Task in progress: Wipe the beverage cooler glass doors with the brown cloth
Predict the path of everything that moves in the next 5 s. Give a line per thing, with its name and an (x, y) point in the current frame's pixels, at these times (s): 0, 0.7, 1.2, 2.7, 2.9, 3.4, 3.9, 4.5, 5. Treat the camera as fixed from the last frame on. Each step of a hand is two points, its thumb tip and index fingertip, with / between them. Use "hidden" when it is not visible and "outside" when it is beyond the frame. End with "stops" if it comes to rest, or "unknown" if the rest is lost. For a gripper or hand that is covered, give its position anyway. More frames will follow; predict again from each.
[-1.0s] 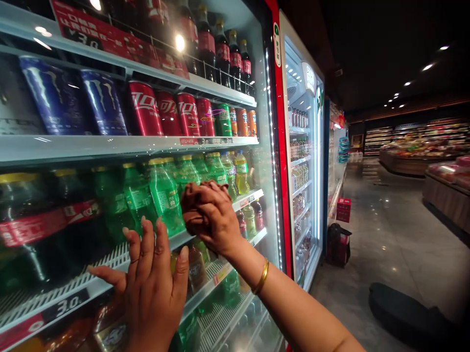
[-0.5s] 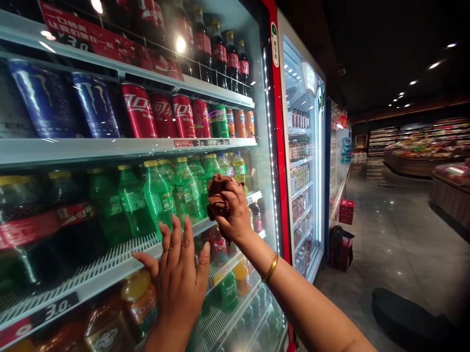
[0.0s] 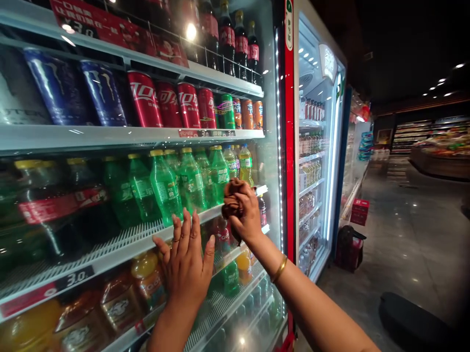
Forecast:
brown cloth: (234, 199) (238, 225) (248, 217) (270, 210) (275, 202) (272, 204) (255, 220) (224, 257) (182, 292)
left hand: (211, 239)/(196, 214) (235, 239)/(228, 217) (234, 222)/(232, 201) (264, 219)/(263, 201) (257, 221)/(257, 204) (248, 231)/(245, 212) (224, 246)/(221, 227) (188, 280)/(180, 260) (148, 316)/(137, 296)
right hand: (231, 212)/(232, 197) (236, 238)/(232, 226) (249, 228)/(249, 213) (269, 219)/(267, 212) (272, 212)/(273, 208) (268, 216)/(270, 212) (246, 235)/(250, 231) (218, 272)/(215, 271) (177, 313)/(167, 312)

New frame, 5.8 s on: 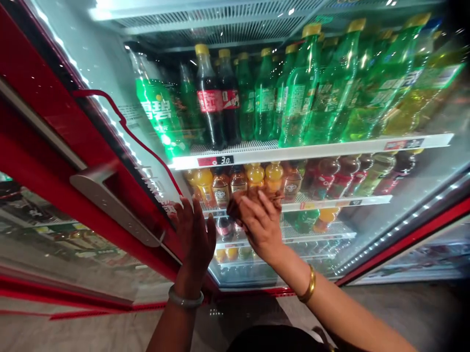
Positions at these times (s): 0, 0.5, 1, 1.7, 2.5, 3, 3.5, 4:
brown cloth: (250, 208) (250, 214) (261, 227) (304, 210) (331, 211) (369, 202) (403, 197) (432, 196)
left hand: (211, 218)/(195, 200) (219, 224)/(205, 208) (236, 227)/(228, 212) (272, 221)/(271, 206) (315, 223)/(326, 205) (353, 216)/(370, 196) (376, 211)/(394, 190) (402, 209)/(431, 189)
right hand: (242, 219)/(236, 213) (245, 225)/(241, 223) (258, 237)/(257, 238) (297, 223)/(293, 220) (330, 220)/(328, 214) (367, 215)/(368, 206) (400, 210)/(403, 199) (425, 208)/(429, 195)

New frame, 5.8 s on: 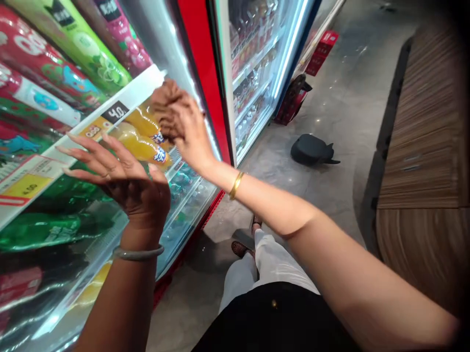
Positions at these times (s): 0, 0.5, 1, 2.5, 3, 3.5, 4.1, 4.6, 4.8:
brown cloth: (170, 110) (161, 94) (147, 74) hidden hidden hidden hidden hidden hidden

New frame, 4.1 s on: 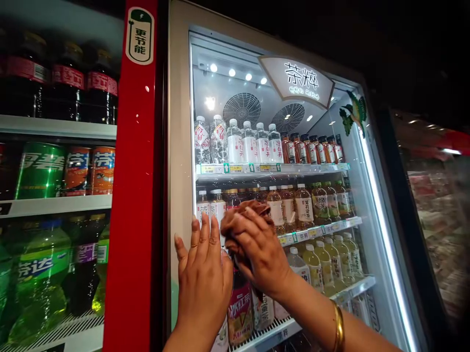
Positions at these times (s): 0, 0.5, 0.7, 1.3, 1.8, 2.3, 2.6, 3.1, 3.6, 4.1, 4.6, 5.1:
brown cloth: (242, 225) (234, 196) (249, 161) (279, 164) (302, 152) (314, 147) (327, 151) (325, 145) (331, 141) (341, 144) (350, 150) (345, 150)
left hand: (218, 250)/(218, 218) (220, 214)/(212, 186) (230, 183)/(216, 157) (264, 160)/(254, 138) (293, 151)/(285, 129) (312, 147)/(303, 129) (322, 150)/(314, 131) (325, 153)/(318, 134) (324, 152)/(317, 134) (331, 152)/(325, 132) (347, 155)/(345, 137) (347, 154)/(340, 139)
right hand: (237, 245)/(230, 225) (230, 214)/(221, 190) (243, 177)/(240, 154) (271, 173)/(268, 155) (295, 158)/(294, 145) (312, 154)/(313, 140) (324, 156)/(325, 142) (323, 153)/(324, 139) (327, 149)/(329, 136) (337, 150)/(338, 136) (346, 155)/(350, 140) (342, 153)/(346, 140)

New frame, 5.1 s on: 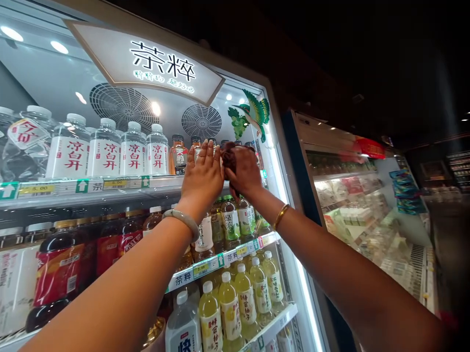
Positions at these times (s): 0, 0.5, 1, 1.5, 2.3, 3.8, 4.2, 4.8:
brown cloth: (232, 160) (229, 153) (232, 156) (258, 171) (265, 202) (231, 206) (203, 214) (208, 221)
left hand: (222, 167)/(218, 147) (218, 167)/(216, 147) (224, 168)/(222, 148) (255, 179)/(247, 159) (256, 202)/(252, 180) (215, 246)/(210, 212) (235, 263)/(224, 220) (223, 247)/(223, 218)
right hand: (230, 164)/(231, 148) (228, 161)/(226, 144) (231, 165)/(229, 147) (254, 179)/(250, 163) (260, 211)/(259, 195) (223, 225)/(226, 206) unknown

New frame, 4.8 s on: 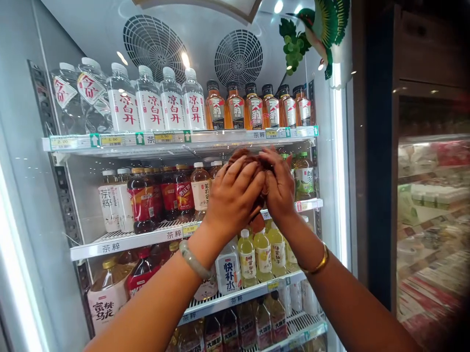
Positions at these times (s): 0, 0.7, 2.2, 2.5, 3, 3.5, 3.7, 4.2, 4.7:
brown cloth: (248, 176) (231, 220) (218, 267) (220, 231) (215, 242) (195, 256) (213, 290) (177, 309) (173, 317)
left hand: (263, 203)/(265, 174) (241, 223)/(240, 206) (226, 258)/(233, 253) (227, 238)/(231, 231) (227, 250)/(231, 247) (211, 258)/(208, 256) (225, 295)/(229, 292) (185, 303)/(189, 306) (180, 313)/(183, 311)
right hand: (268, 172)/(257, 157) (245, 196)/(238, 176) (238, 233)/(239, 209) (238, 237)/(239, 213) (237, 246)/(237, 223) (237, 260)/(235, 237) (236, 268)/(233, 247) (203, 296)/(194, 275) (207, 292)/(197, 274)

